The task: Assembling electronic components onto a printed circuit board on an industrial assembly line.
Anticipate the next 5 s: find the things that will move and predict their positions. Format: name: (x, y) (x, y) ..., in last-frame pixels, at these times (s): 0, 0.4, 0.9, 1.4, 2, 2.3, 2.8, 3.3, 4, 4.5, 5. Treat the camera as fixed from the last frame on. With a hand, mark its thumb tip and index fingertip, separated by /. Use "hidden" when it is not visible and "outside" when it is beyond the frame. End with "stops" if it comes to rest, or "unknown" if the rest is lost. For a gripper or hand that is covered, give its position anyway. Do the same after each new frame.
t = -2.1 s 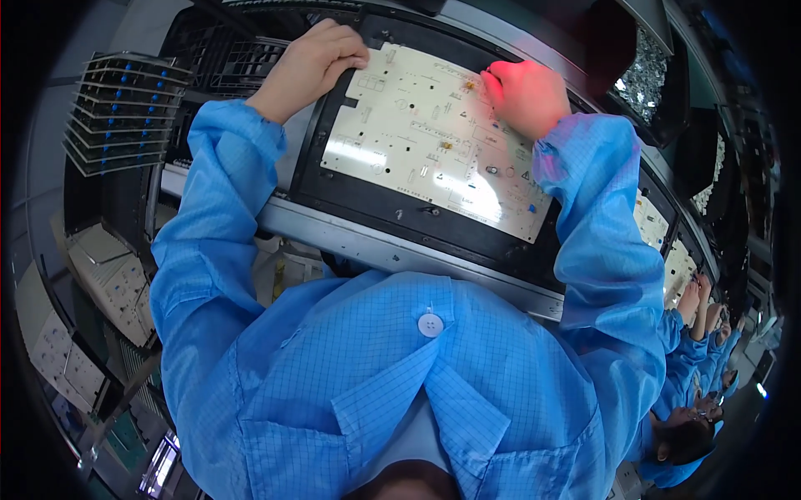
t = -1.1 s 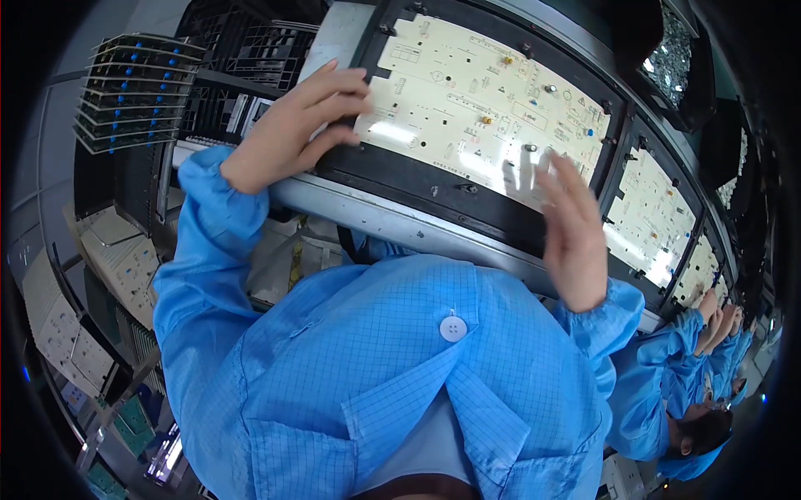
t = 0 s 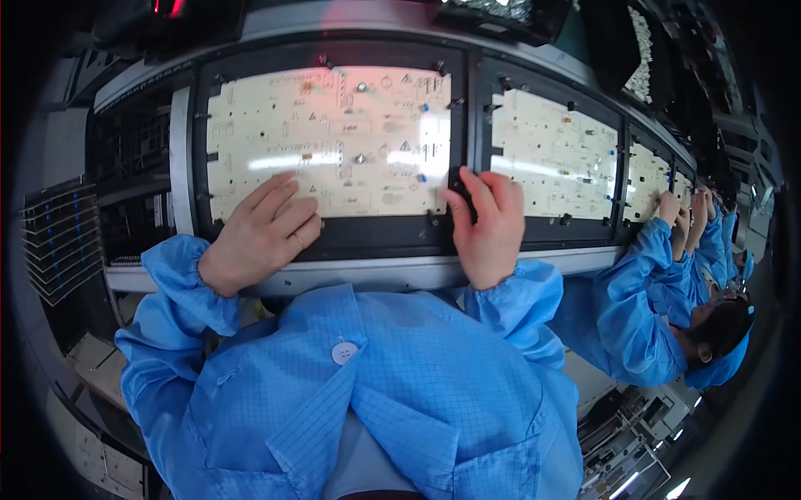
black board carrier tray: (328, 147) (329, 143) (329, 146) (329, 146) (329, 146) (328, 145) (318, 153) (344, 151) stops
bunch of small silver terminals: hidden hidden hidden outside outside (367, 114) (377, 135) stops
left hand: (296, 233)/(308, 221) (297, 227)/(314, 212) (192, 223)/(190, 198) (184, 234)/(178, 213) (194, 233)/(185, 212) (205, 227)/(194, 200) (184, 218)/(176, 198) (343, 142)/(340, 134) (387, 79)/(388, 70) stops
right hand: (455, 194)/(466, 173) (452, 187)/(451, 174) outside outside outside (378, 121)/(373, 116) (418, 121)/(410, 121) (486, 171)/(473, 160) (490, 169)/(477, 159) (479, 181)/(473, 170) (481, 179)/(469, 169)

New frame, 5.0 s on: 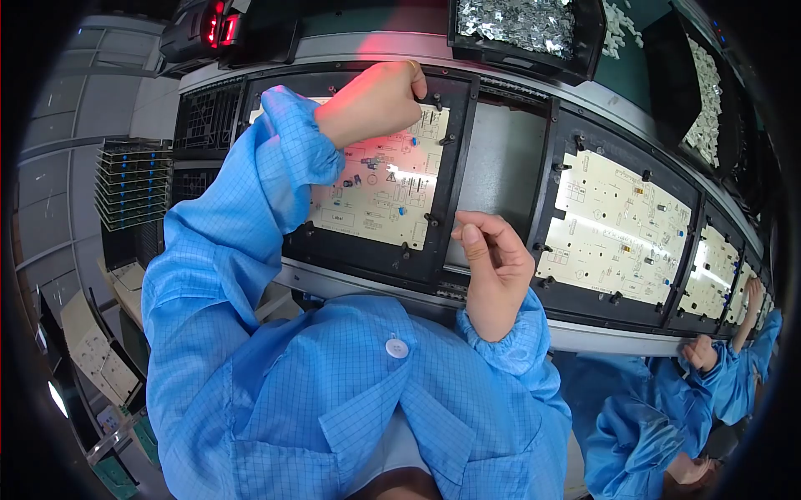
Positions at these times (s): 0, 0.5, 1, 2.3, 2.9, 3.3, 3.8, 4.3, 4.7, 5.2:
left hand: (406, 109)/(413, 96) (430, 119)/(416, 107) (389, 166)/(395, 158) (352, 142)/(353, 142) (446, 115)/(433, 123) (464, 114)/(444, 114) (395, 163)/(398, 155) (402, 162)/(402, 157) (372, 182)/(374, 176) (409, 191)/(414, 183)
right hand: (467, 227)/(458, 214) (475, 210)/(476, 203) (465, 116)/(489, 98) (428, 165)/(425, 156) (554, 238)/(553, 228) (544, 230)/(550, 223) (501, 133)/(507, 121) (509, 123)/(520, 109) (503, 112)/(516, 101) (518, 16)/(524, 18)

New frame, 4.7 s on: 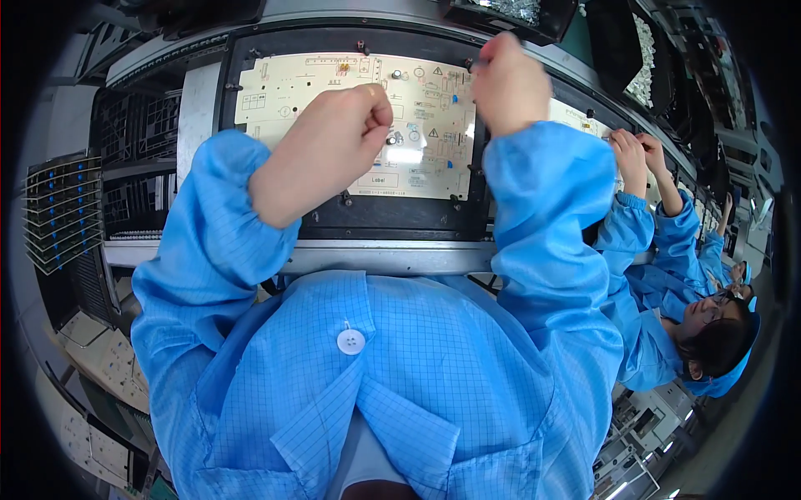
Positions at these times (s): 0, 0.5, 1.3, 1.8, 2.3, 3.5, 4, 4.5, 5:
left hand: (382, 130)/(380, 124) (411, 137)/(414, 130) (434, 130)/(436, 117) (444, 129)/(437, 120) (418, 114)/(419, 105) (347, 119)/(346, 115) (395, 118)/(397, 110) (444, 129)/(448, 123) (452, 131)/(449, 123)
right hand: (480, 66)/(490, 58) outside (614, 154)/(615, 146) (495, 145)/(497, 133) (479, 134)/(496, 121) (408, 137)/(402, 137) (434, 142)/(426, 134) (561, 173)/(560, 165) (545, 167)/(543, 157)

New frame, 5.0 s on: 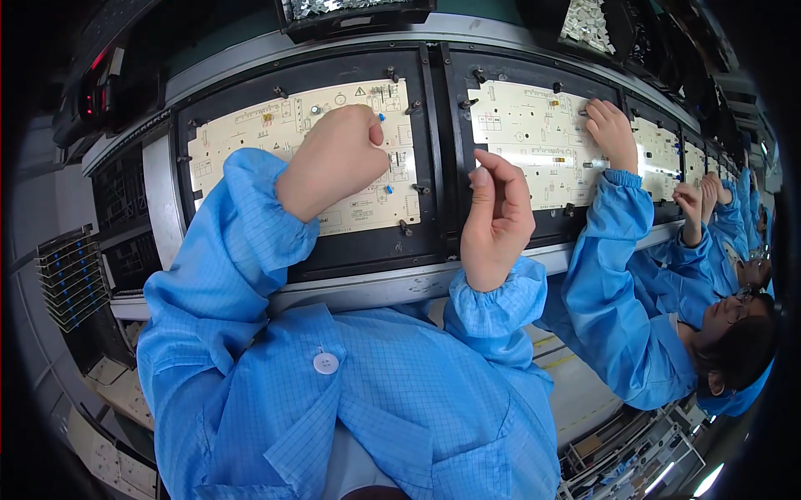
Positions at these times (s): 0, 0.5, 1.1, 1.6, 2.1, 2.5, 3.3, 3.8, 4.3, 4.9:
black board carrier tray: hidden hidden hidden hidden hidden (187, 496) (239, 477) outside (185, 476) (90, 414)
left hand: (369, 156)/(368, 147) (379, 157)/(383, 151) (220, 163)/(227, 154) (171, 247)/(178, 230) (187, 257)/(192, 232) (99, 294)/(86, 302) outside outside outside (126, 425)/(83, 405)
right hand: (482, 172)/(477, 159) (428, 154)/(425, 148) (421, 156)/(433, 138) (429, 159)/(422, 141) (264, 233)/(252, 220) (261, 227)/(261, 212) (220, 241)/(213, 231) (218, 246)/(212, 236) (213, 283)/(197, 268) unknown

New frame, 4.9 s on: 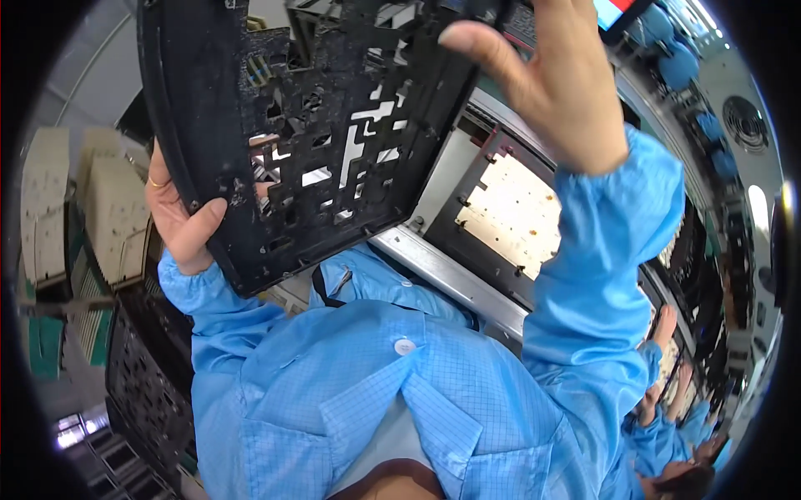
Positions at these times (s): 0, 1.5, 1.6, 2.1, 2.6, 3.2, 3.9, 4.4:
black board carrier tray: (319, 125) (383, 139) (385, 141) (387, 145) (402, 165) stops
cream printed circuit board: hidden hidden hidden hidden (188, 81) (152, 130) (432, 107) (410, 143)
left hand: (216, 199)/(189, 116) (325, 66)/(333, 83) (329, 65)/(336, 82) (342, 92)/(340, 84) (215, 98)/(187, 83) (162, 172)/(124, 191) (328, 29)/(331, 19) (343, 85)/(347, 75)
right hand: (442, 50)/outside (437, 187)/(444, 186) (439, 186)/(445, 185) (486, 182)/(511, 155) (478, 192)/(488, 170) (348, 211)/(340, 146) (481, 167)/(485, 142) (484, 165)/(502, 137)

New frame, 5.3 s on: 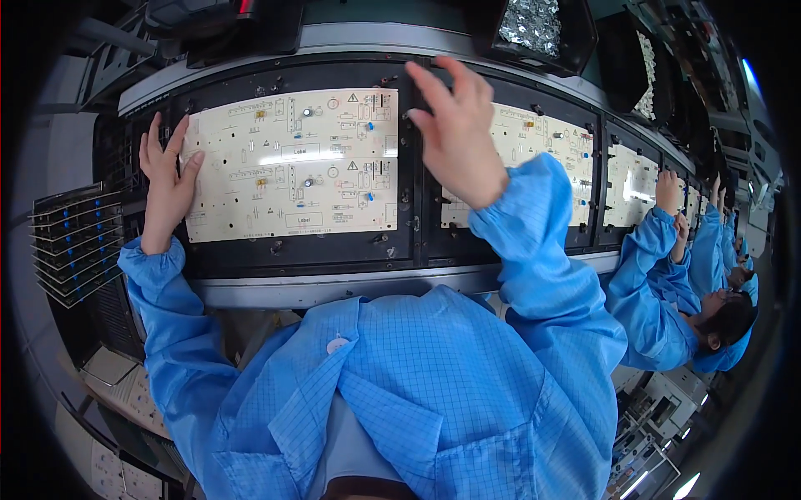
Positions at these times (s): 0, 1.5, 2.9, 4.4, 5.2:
small white connector: hidden (603, 90) (493, 164) (376, 198) (357, 202)
left hand: (194, 155)/(186, 119) (269, 255)/(266, 243) (299, 257)/(290, 250) (274, 280)/(271, 275) (268, 280)/(267, 276)
right hand: (420, 114)/(411, 68) (604, 89)/(606, 83) (500, 175)/(492, 150) (382, 209)/(376, 190) (363, 216)/(356, 194)

